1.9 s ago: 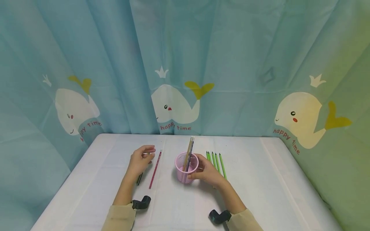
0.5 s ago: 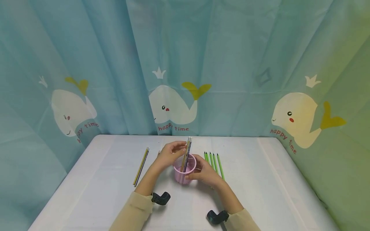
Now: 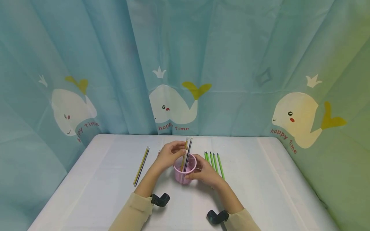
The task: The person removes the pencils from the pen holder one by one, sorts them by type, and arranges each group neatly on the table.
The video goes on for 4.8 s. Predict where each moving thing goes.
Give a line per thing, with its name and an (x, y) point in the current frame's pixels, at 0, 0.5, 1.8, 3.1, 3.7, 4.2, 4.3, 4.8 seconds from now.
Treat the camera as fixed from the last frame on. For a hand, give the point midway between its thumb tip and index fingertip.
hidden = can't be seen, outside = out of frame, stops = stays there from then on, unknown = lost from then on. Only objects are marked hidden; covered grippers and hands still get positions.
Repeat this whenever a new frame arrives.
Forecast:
yellow pencil with eraser: (184, 158) (180, 159) (172, 154) (157, 148) (144, 150) (137, 152) (136, 154) (132, 159)
left hand: (186, 147) (182, 150) (172, 147) (150, 139) (140, 139) (136, 140) (135, 141) (133, 144)

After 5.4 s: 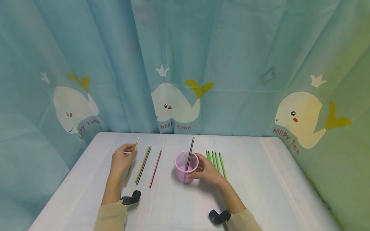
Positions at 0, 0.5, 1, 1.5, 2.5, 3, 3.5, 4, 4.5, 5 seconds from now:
yellow pencil with eraser: (131, 163) (133, 165) (139, 168) stops
black pencil with eraser: (189, 158) (189, 158) (189, 158) (189, 158) (189, 158) (188, 159) (185, 159) (181, 157) (177, 154) (173, 150)
left hand: (134, 148) (135, 151) (137, 148) (157, 144) (185, 144) (190, 145) (186, 148) (181, 146) (177, 144) (172, 139)

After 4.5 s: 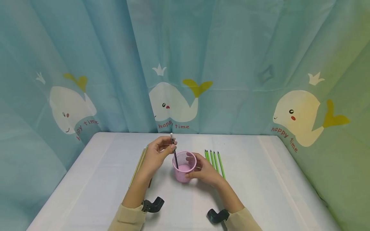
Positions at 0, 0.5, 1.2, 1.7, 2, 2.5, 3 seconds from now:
black pencil with eraser: (175, 153) (171, 150) (160, 144) (151, 149) (149, 150) (146, 158) (147, 161)
left hand: (175, 144) (170, 138) (156, 134) (147, 136) (146, 137) (149, 142) (151, 146)

